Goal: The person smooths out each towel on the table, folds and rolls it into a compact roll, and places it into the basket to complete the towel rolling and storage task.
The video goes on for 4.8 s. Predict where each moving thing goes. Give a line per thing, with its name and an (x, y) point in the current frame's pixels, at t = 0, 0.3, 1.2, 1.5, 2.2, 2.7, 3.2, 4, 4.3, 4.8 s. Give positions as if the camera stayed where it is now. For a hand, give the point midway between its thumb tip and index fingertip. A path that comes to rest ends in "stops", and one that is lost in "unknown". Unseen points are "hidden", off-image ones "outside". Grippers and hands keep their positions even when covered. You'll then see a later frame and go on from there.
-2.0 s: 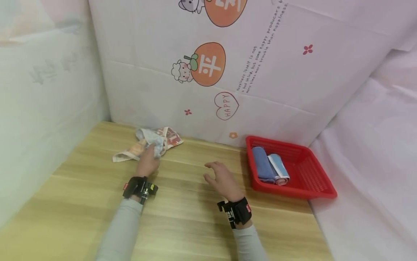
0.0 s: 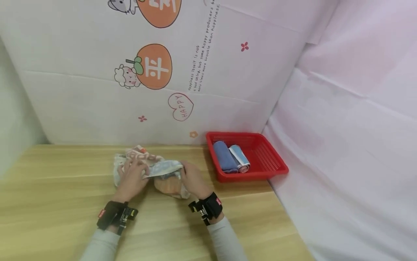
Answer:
white towel with colorful RABBIT lettering: (155, 171) (155, 171) (169, 175) (164, 174) (154, 141) (149, 173) (150, 189) (152, 183) stops
left hand: (151, 177) (140, 173) (119, 172) (108, 164) (88, 114) (89, 190) (112, 187) (119, 178) (113, 190) (115, 166)
right hand: (183, 169) (188, 165) (224, 158) (222, 161) (220, 130) (214, 169) (194, 186) (188, 178) (190, 179) (192, 174)

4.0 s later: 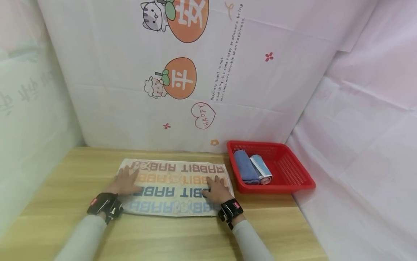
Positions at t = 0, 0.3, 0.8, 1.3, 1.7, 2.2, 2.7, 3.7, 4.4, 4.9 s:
white towel with colorful RABBIT lettering: (173, 187) (173, 188) (172, 188) (173, 190) (172, 194) (171, 191) (170, 189) (167, 200) (168, 200) (169, 191)
left hand: (144, 181) (139, 192) (141, 169) (141, 164) (137, 168) (133, 159) (131, 157) (116, 190) (126, 206) (134, 197)
right hand: (208, 185) (210, 186) (212, 181) (212, 169) (217, 174) (224, 170) (225, 168) (228, 197) (213, 208) (209, 197)

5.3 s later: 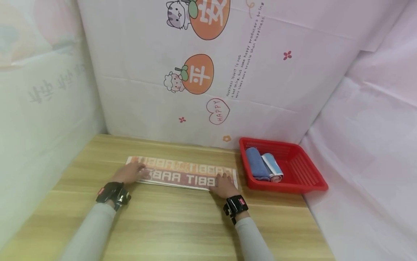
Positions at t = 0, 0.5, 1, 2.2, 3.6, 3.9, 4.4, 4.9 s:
white towel with colorful RABBIT lettering: (181, 173) (180, 170) (179, 169) (196, 172) (210, 171) (209, 172) (208, 173) (210, 176)
left hand: (151, 169) (146, 168) (133, 167) (194, 151) (204, 175) (200, 180) (192, 180) (201, 179)
right hand: (217, 181) (215, 178) (214, 178) (209, 168) (234, 166) (236, 169) (236, 169) (237, 173)

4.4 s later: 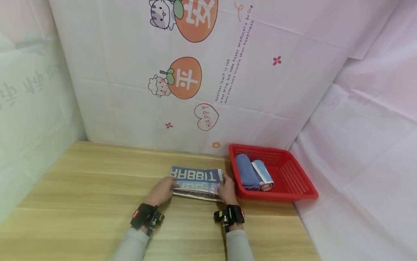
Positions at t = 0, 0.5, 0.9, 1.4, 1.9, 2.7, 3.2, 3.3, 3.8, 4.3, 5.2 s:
white towel with colorful RABBIT lettering: (196, 182) (199, 185) (197, 185) (194, 188) (190, 190) (189, 185) (189, 182) (189, 182) (189, 183) (182, 184) (181, 186)
left hand: (179, 190) (189, 189) (189, 191) (185, 202) (184, 212) (184, 210) (187, 201) (187, 199) (186, 197) (181, 195) (182, 195)
right hand: (226, 176) (227, 180) (213, 181) (200, 189) (193, 190) (188, 206) (190, 208) (191, 205) (190, 200) (187, 204) (186, 196)

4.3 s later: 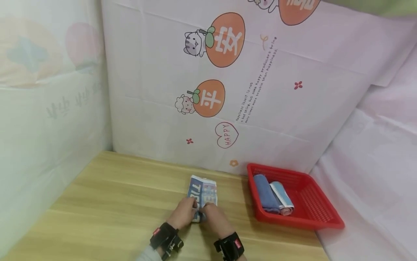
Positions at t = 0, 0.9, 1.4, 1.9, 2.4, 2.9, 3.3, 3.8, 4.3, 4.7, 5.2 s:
white towel with colorful RABBIT lettering: (202, 197) (200, 200) (200, 198) (199, 201) (196, 201) (198, 208) (196, 208) (195, 209) (196, 216) stops
right hand: (206, 219) (205, 210) (206, 210) (203, 211) (204, 209) (203, 206) (203, 206) (203, 206) (202, 207) (198, 219) (199, 212)

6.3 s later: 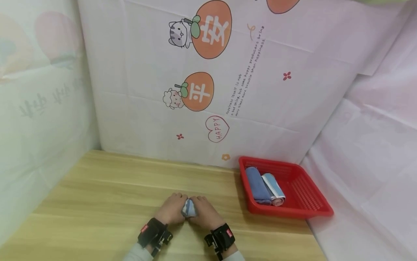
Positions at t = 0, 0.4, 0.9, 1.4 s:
white towel with colorful RABBIT lettering: (189, 208) (190, 210) (234, 212) hidden
left hand: (190, 210) (193, 212) (227, 198) unknown
right hand: (192, 210) (195, 214) (240, 218) unknown

